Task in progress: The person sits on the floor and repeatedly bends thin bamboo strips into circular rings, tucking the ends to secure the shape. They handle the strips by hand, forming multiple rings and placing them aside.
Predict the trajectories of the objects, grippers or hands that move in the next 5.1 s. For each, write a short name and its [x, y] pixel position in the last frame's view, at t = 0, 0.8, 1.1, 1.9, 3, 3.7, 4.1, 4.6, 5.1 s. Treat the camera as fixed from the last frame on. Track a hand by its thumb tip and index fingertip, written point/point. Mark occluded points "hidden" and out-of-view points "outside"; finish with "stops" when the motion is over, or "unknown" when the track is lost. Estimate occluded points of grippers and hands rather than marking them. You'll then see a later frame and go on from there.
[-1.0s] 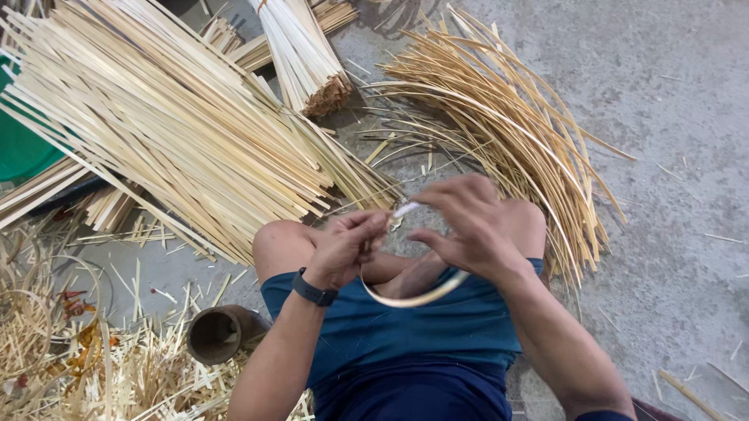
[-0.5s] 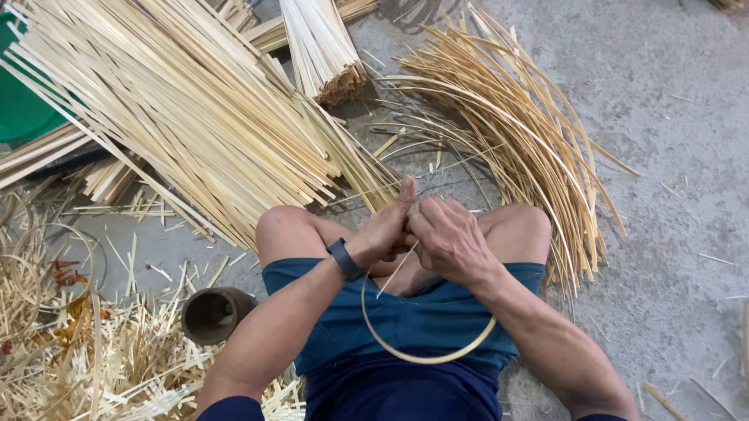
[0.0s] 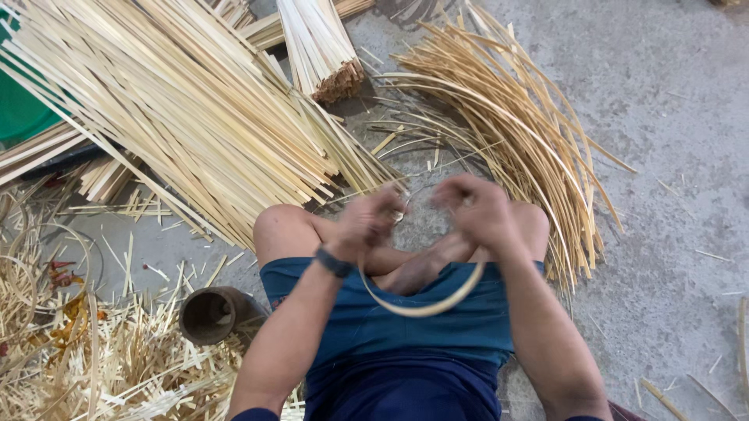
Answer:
thin bamboo strip: [419, 312] [400, 284] [397, 273] hidden hidden hidden hidden hidden hidden
thin bamboo strip: hidden hidden hidden hidden [396, 202] [445, 232] [447, 261] [447, 262] [438, 280]
left hand: [385, 183]/[399, 208] [342, 170]/[346, 191] [330, 171]/[327, 191] [226, 217]/[233, 214] [199, 185]/[254, 205] [258, 182]/[283, 188] [325, 185]/[335, 204] [346, 200]/[348, 218] [394, 226]/[407, 230]
right hand: [441, 203]/[440, 194] [466, 185]/[451, 205] [462, 181]/[444, 202] [539, 204]/[543, 207] [537, 248]/[542, 245] [626, 242]/[630, 230] [591, 215]/[582, 206] [502, 237]/[522, 251] [488, 263]/[471, 259]

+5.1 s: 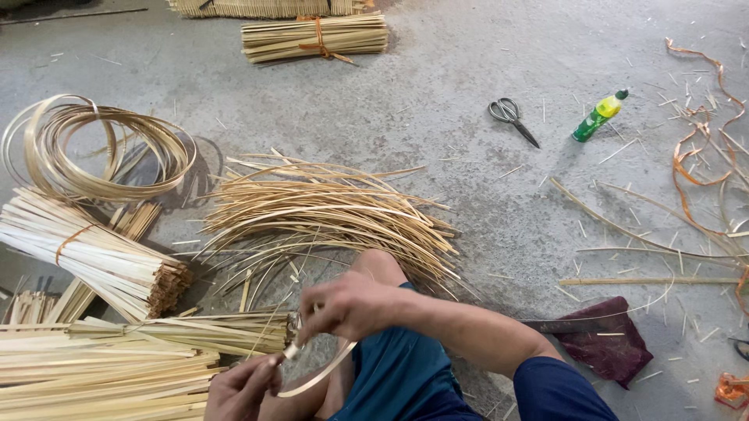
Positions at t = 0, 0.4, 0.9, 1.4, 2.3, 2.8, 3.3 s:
thin bamboo strip: [318, 377] [321, 381] [307, 388] [284, 251] [223, 278] [285, 287] [245, 293]
left hand: [265, 366]/[280, 358] [290, 354]/[303, 359] [281, 360]/[288, 370] [159, 351]/[171, 348] [219, 345]/[235, 336] [261, 341]/[268, 333] [241, 338]/[247, 336]
right hand: [322, 334]/[298, 345] [315, 345]/[304, 350] [295, 359]/[294, 343] [296, 315]/[293, 310] [273, 323]/[275, 319] [257, 317]/[260, 311] [274, 345]/[266, 351]

